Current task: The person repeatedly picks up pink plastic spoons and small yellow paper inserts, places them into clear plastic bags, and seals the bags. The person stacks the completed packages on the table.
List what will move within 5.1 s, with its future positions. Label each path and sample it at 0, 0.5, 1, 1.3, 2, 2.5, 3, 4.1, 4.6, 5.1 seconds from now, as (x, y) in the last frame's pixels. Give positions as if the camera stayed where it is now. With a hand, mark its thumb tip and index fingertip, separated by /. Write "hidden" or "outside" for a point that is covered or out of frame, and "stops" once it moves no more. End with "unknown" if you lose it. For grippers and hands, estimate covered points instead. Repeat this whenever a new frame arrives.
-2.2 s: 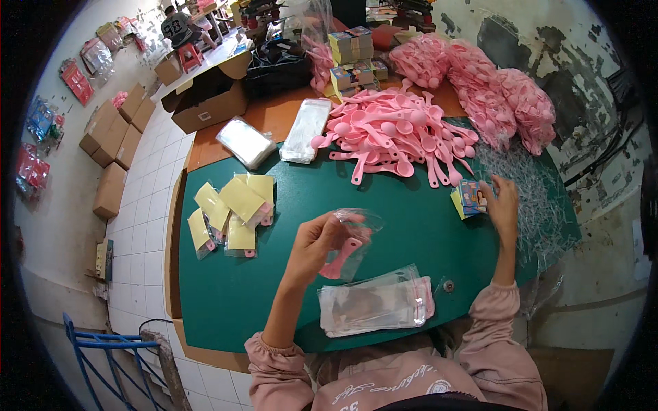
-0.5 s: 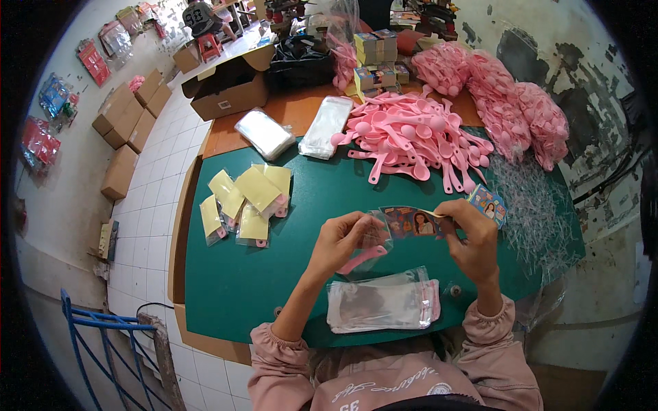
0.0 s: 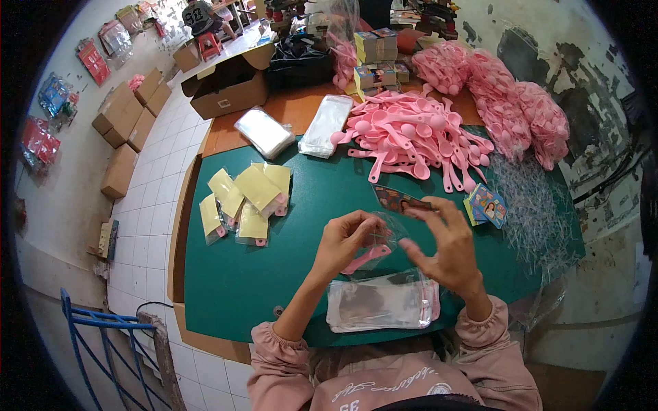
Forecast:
clear plastic bag: (372, 245) (378, 246) (377, 241) (388, 246) (380, 258) (378, 247) (361, 213) (361, 213) (349, 214) (351, 212)
pink plastic spoon: (365, 258) (369, 259) (368, 259) (375, 259) (372, 268) (374, 253) (372, 223) hidden (362, 224) (363, 224)
yellow-backed picture card: (402, 201) (416, 204) (420, 215) (408, 241) (384, 253) (378, 241) (359, 203) (361, 204) (346, 204) (350, 204)
left hand: (374, 219)/(382, 225) (378, 226)/(384, 230) (378, 227)/(385, 229) (387, 237)/(391, 231) (388, 248)/(386, 208) (354, 258)/(358, 219) (350, 226)/(338, 208) (352, 237)/(333, 208) (350, 241)/(332, 201) (351, 243)/(328, 203)
right hand: (420, 228)/(420, 215) (442, 212)/(445, 192) (453, 209)/(451, 194) (431, 228)/(426, 217) (399, 251)/(403, 242) (398, 243)/(410, 240) (378, 246)/(366, 222) (362, 262)/(362, 250) (375, 256)/(377, 243) (359, 261)/(357, 249)

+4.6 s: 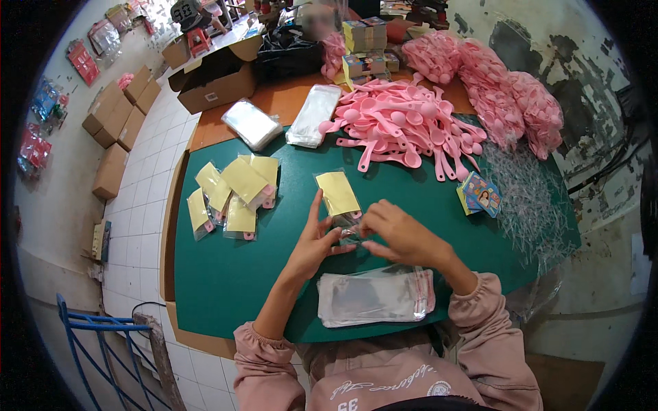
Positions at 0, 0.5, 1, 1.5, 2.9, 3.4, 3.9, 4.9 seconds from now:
clear plastic bag: (340, 203) (342, 202) (345, 205) (348, 208) (347, 199) (311, 200) (282, 201) (282, 201)
pink plastic spoon: (355, 214) (356, 214) (357, 215) (360, 214) (368, 226) (321, 224) hidden hidden
yellow-backed picture card: (337, 193) (341, 194) (343, 194) (343, 192) (347, 198) (310, 197) (282, 200) (282, 200)
left hand: (342, 232)/(323, 192) (343, 234)/(319, 193) (339, 229)/(318, 188) (339, 231)/(345, 202) (347, 232)/(335, 224) (299, 219)/(285, 190) (366, 265)/(363, 242) (380, 267)/(380, 255)
right hand: (369, 247)/(370, 234) (352, 253)/(350, 240) (373, 259)/(374, 248) (506, 183)/(507, 166) (373, 215)/(376, 214) (421, 207)/(419, 190) (408, 159)/(416, 139) (427, 205)/(418, 198)

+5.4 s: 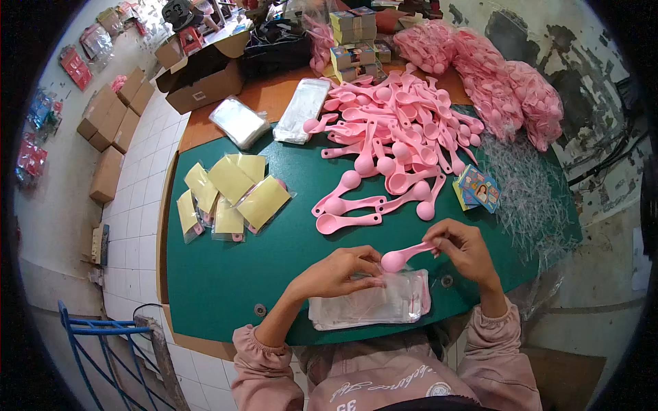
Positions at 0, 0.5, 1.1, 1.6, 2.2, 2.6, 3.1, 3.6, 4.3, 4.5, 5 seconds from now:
clear plastic bag: (375, 277) (370, 263) (367, 266) (372, 271) (353, 275) (351, 277) (363, 277) (377, 284) (379, 280) (367, 277) (371, 276)
pink plastic spoon: (407, 254) (407, 243) (402, 233) (384, 248) (352, 273) (352, 276) (358, 284) (371, 290) (377, 289) (365, 287) (365, 283)
yellow-backed picture card: hidden hidden hidden hidden (481, 187) (491, 190) (416, 248) (400, 268) (380, 274) (365, 271) (374, 268)
left hand: (375, 286)/(380, 280) (362, 253)/(366, 240) (365, 247)/(361, 224) (365, 252)/(368, 258) (356, 232)/(376, 238) (355, 234)/(377, 241) (373, 245)/(387, 251) (384, 272)/(374, 219) (353, 289)/(346, 261) (337, 274)/(341, 256) (337, 278)/(308, 254)
right hand: (436, 240)/(430, 238) (438, 235)/(433, 230) (436, 221)/(436, 213) (404, 220)/(412, 213) (408, 237)/(399, 229) (501, 193)/(509, 184) (440, 237)/(437, 223) (401, 283)/(392, 263) (400, 281)/(399, 270) (404, 297)/(391, 269) (401, 287)/(398, 278)

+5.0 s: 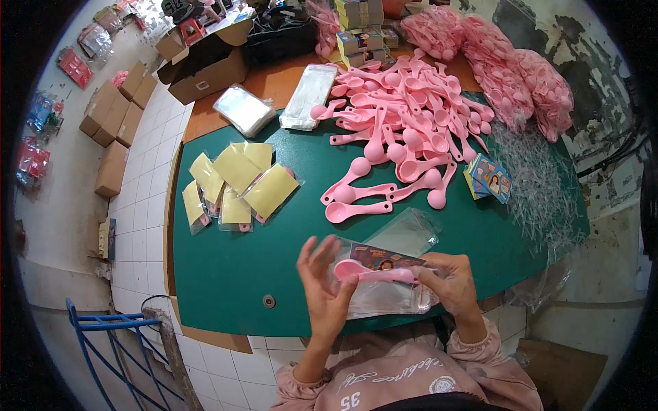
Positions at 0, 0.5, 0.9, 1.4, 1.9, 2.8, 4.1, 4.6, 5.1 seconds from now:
clear plastic bag: (380, 267) (354, 278) (355, 279) (359, 270) (354, 262) (351, 261) (254, 215) stops
pink plastic spoon: (374, 274) (375, 286) (376, 294) (382, 283) (376, 272) (374, 286) hidden hidden hidden
yellow-backed picture card: (385, 260) (351, 269) (353, 270) (355, 260) (350, 254) (351, 259) (253, 212) stops
clear plastic bag: (407, 232) (407, 232) (407, 232) (407, 232) (407, 232) (407, 232) (408, 242) (382, 241) (383, 238)
pink plastic spoon: (357, 210) (357, 210) (357, 210) (357, 210) (357, 210) (357, 210) (399, 181) (426, 218) (411, 193)
left hand: (346, 270)/(316, 245) (353, 318)/(332, 288) (353, 336)/(327, 300) (354, 304)/(320, 268) (353, 297)/(367, 298) (352, 292)/(338, 288) (388, 240)/(385, 227) (364, 224)/(360, 221) (375, 223)/(373, 214)
right hand: (411, 278)/(407, 269) (396, 340)/(378, 310) (375, 342)/(369, 328) (401, 337)/(398, 323) (427, 275)/(427, 244) (379, 279)/(384, 276) (430, 178)/(423, 169) (442, 194)/(440, 191) (438, 175)/(436, 172)

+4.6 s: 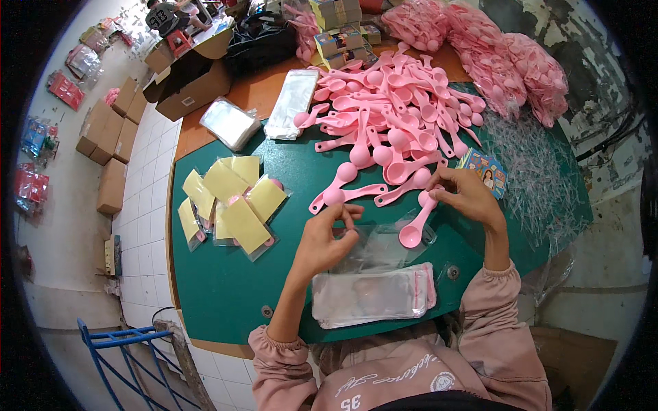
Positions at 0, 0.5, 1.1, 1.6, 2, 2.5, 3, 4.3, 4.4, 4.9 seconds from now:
clear plastic bag: (372, 247) (374, 244) (369, 245) (358, 256) (345, 260) (345, 266) (350, 259) (378, 242) (376, 246) (358, 256)
pink plastic spoon: (418, 220) (399, 197) (382, 216) (354, 256) (348, 253) (350, 258) (348, 262) (365, 253) (365, 257) (369, 264)
yellow-backed picture card: hidden hidden (488, 174) (488, 174) (489, 175) (425, 183) (409, 207) (377, 237) (374, 241) (351, 247)
left hand: (355, 230)/(351, 227) (367, 228)/(365, 219) (370, 221)/(369, 203) (362, 219)/(376, 223) (356, 213)/(374, 210) (362, 217)/(378, 216) (366, 221)/(382, 221) (346, 253)/(338, 202) (345, 251)/(336, 202) (357, 284)/(337, 251)
right hand: (435, 193)/(433, 190) (427, 176)/(426, 173) (404, 193)/(405, 179) (389, 237)/(382, 213) (502, 176)/(512, 165) (448, 180)/(453, 163) (431, 195)/(431, 183) (404, 241)/(400, 223) (402, 239)/(400, 226) (383, 293)/(374, 268)

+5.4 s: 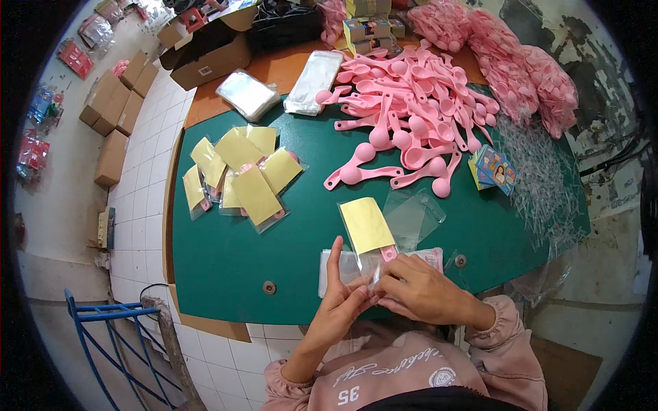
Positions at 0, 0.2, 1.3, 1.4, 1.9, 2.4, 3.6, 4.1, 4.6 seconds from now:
clear plastic bag: (370, 236) (371, 237) (377, 227) (374, 227) (377, 233) (375, 225) (365, 224) (276, 180) (276, 180)
pink plastic spoon: (389, 252) (392, 253) (392, 242) (388, 244) (394, 252) (397, 249) (386, 260) (296, 202) (296, 202)
yellow-backed picture card: (367, 225) (369, 226) (374, 212) (373, 213) (376, 222) (374, 221) (364, 218) (274, 177) (274, 177)
pink plastic spoon: (419, 175) (419, 175) (419, 175) (419, 175) (419, 175) (419, 175) (419, 175) (419, 175) (407, 183)
left hand: (366, 285)/(337, 243) (367, 282)/(338, 239) (365, 263)/(353, 222) (364, 266)/(360, 231) (365, 275)/(370, 259) (376, 264)/(368, 258) (351, 264)/(342, 231) (362, 212)/(348, 198) (388, 213)/(388, 192)
right hand: (384, 306)/(385, 289) (383, 304)/(385, 292) (530, 170)/(531, 163) (517, 179)/(517, 163) (405, 265)/(404, 251) (404, 247)/(408, 244) (417, 245)/(415, 234) (455, 170)/(448, 155) (416, 183)/(411, 171)

